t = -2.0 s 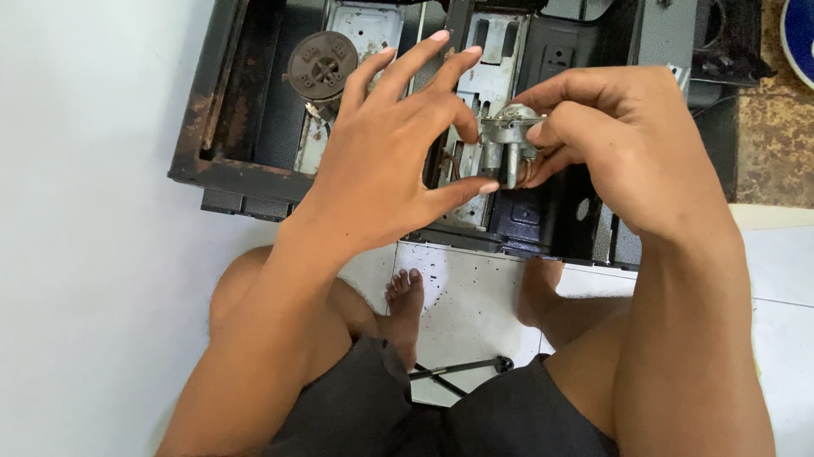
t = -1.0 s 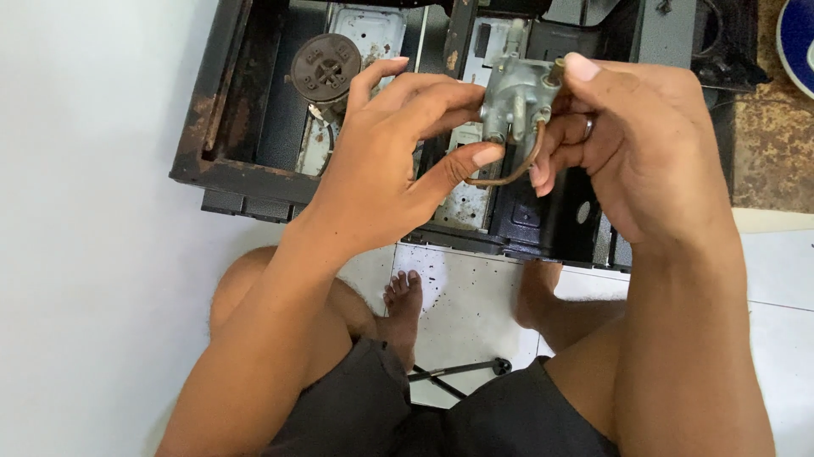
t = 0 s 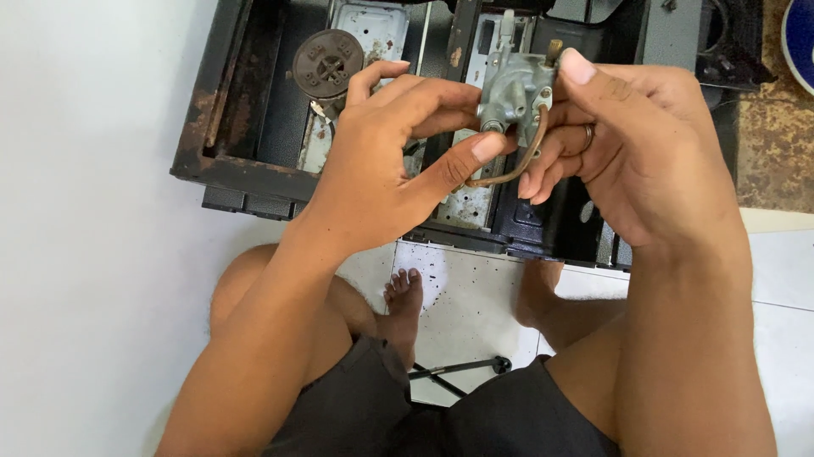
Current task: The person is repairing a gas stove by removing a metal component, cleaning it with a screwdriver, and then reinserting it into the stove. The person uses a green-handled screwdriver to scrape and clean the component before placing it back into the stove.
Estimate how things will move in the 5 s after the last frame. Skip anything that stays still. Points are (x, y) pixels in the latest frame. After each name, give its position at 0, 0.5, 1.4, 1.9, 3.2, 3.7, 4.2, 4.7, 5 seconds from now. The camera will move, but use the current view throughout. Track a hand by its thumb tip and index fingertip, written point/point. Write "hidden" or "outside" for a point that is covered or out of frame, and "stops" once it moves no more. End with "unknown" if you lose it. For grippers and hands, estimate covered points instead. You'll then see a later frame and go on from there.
metal gas regulator valve with copper tube: (516, 91) (516, 98) (495, 104) (499, 97) (525, 109) (542, 117) (550, 138) (515, 152) (502, 151)
left hand: (496, 150)/(485, 118) (504, 160)/(487, 129) (486, 85)/(515, 55) (507, 74)/(501, 54) (534, 166)/(520, 54) (511, 159)/(492, 95) (483, 149)/(481, 154) (477, 90)/(467, 53) (474, 93)/(458, 60)
right hand: (564, 59)/(523, 133) (554, 67)/(516, 137) (560, 79)/(518, 76) (551, 96)/(528, 60) (552, 112)/(529, 73) (542, 156)/(524, 94) (538, 166)/(540, 126) (519, 167)/(509, 138) (507, 166)/(501, 142)

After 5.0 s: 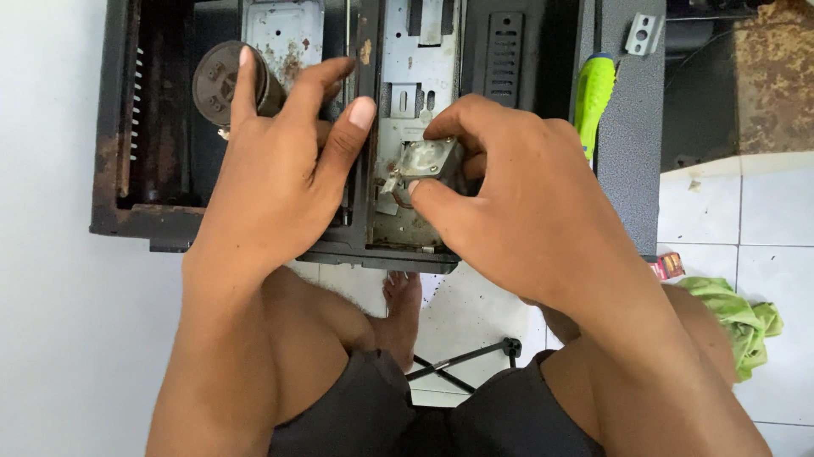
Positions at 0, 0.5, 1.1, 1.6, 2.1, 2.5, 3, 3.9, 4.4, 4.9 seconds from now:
metal gas regulator valve with copper tube: (426, 164) (426, 165) (423, 170) (424, 165) (439, 154) (431, 164) (435, 163) (427, 165) (424, 132) (420, 181)
left hand: (365, 109)/(354, 63) (367, 111)/(356, 91) (368, 111)/(356, 123) (369, 110)/(353, 140) (367, 114)/(355, 137) (332, 110)/(320, 151) (338, 142)/(326, 192) (368, 121)/(316, 205) (365, 122)/(333, 187) (332, 111)/(316, 167)
right hand: (429, 185)/(429, 150) (419, 186)/(424, 143) (420, 192)/(426, 167) (415, 181)/(434, 164) (425, 171)/(441, 142) (417, 181)/(433, 157) (426, 186)/(435, 155) (422, 181)/(424, 162) (421, 143)/(416, 129) (428, 213)/(413, 157)

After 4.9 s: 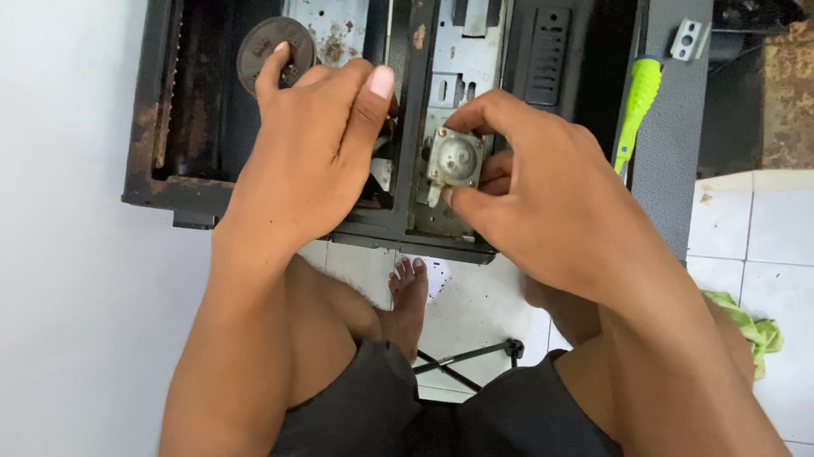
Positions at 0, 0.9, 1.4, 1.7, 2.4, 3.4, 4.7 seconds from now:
metal gas regulator valve with copper tube: (455, 159) (451, 174) (450, 187) (456, 183) (450, 206) (454, 220) (448, 218)
left hand: (381, 79)/(355, 137) (374, 139)/(394, 115) (381, 145)/(395, 120) (371, 169)/(397, 108) (370, 183)/(379, 145) (236, 85)/(249, 59) (237, 81)/(266, 48)
right hand: (462, 190)/(449, 136) (471, 212)/(457, 163) (478, 224)/(446, 175) (479, 218)/(454, 170) (473, 244)/(456, 195) (479, 264)/(471, 195) (468, 245)/(468, 189)

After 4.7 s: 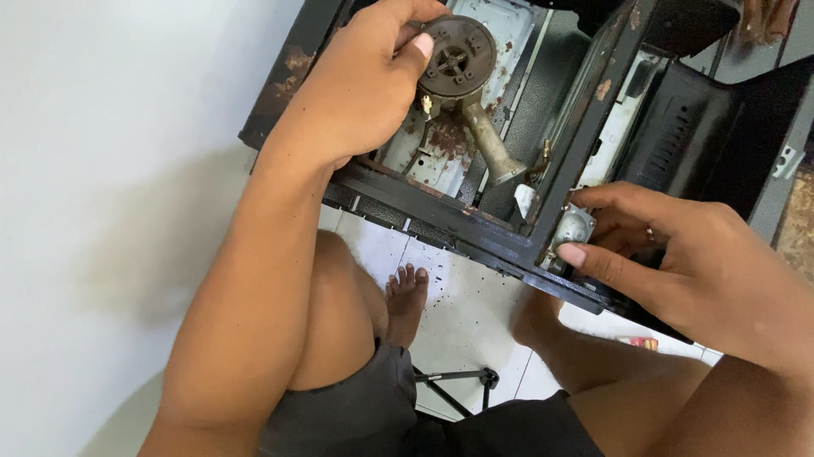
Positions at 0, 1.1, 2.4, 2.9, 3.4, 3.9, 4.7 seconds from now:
metal gas regulator valve with copper tube: (572, 228) (573, 226) (578, 250) (578, 250) (578, 250) (578, 250) (596, 241)
left hand: (422, 40)/(449, 19) (424, 42)/(447, 16) (501, 207)/(500, 180) (511, 206)/(507, 177) (506, 204)/(521, 170) (514, 209)/(513, 170) (521, 205)/(574, 150)
right hand: (572, 258)/(572, 208) (570, 253)/(572, 206) (585, 170)/(566, 163) (591, 165)/(554, 172) (570, 179)/(553, 170) (581, 181)/(559, 176) (588, 269)/(593, 222)

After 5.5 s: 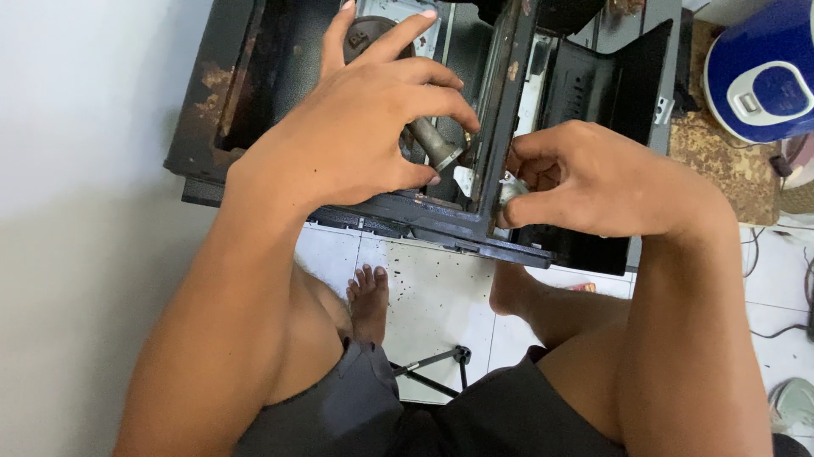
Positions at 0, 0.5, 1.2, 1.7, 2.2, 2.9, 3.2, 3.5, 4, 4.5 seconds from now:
metal gas regulator valve with copper tube: (511, 192) (510, 189) (528, 193) (538, 189) (537, 186) (499, 196) (489, 198) (488, 200) (513, 189) (498, 205)
left hand: (434, 180)/(465, 135) (416, 167)/(454, 150) (415, 164)/(425, 147) (406, 164)/(418, 151) (405, 157)/(426, 153) (423, 178)/(439, 147) (416, 176)/(434, 145) (410, 174)/(428, 143) (414, 184)/(438, 146) (417, 190)/(441, 161)
right hand: (502, 215)/(549, 208) (507, 215)/(498, 199) (533, 213)/(543, 205) (547, 205)/(563, 198) (549, 201)/(537, 182) (516, 198)/(504, 213) (506, 210)/(497, 170) (478, 218)/(496, 197) (493, 188)/(553, 188) (477, 216)/(470, 208)

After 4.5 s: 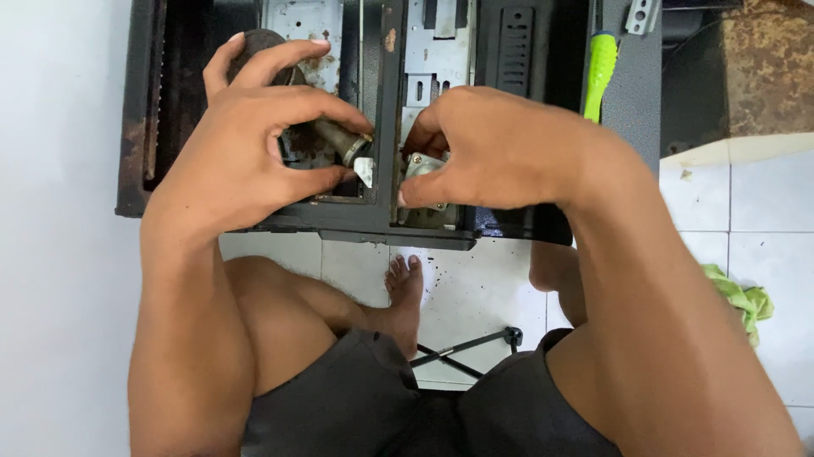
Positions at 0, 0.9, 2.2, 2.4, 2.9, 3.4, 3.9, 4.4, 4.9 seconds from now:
metal gas regulator valve with copper tube: (425, 178) (428, 188) (425, 206) (432, 196) (456, 147) (453, 163) (456, 155) (450, 153) (459, 170)
right hand: (403, 195)/(414, 185) (406, 199)/(465, 202) (416, 208)/(470, 211) (428, 194)/(471, 203) (413, 169)/(436, 166) (439, 174)/(443, 180) (437, 164)/(430, 146) (471, 187)/(449, 122) (494, 194)/(439, 157)

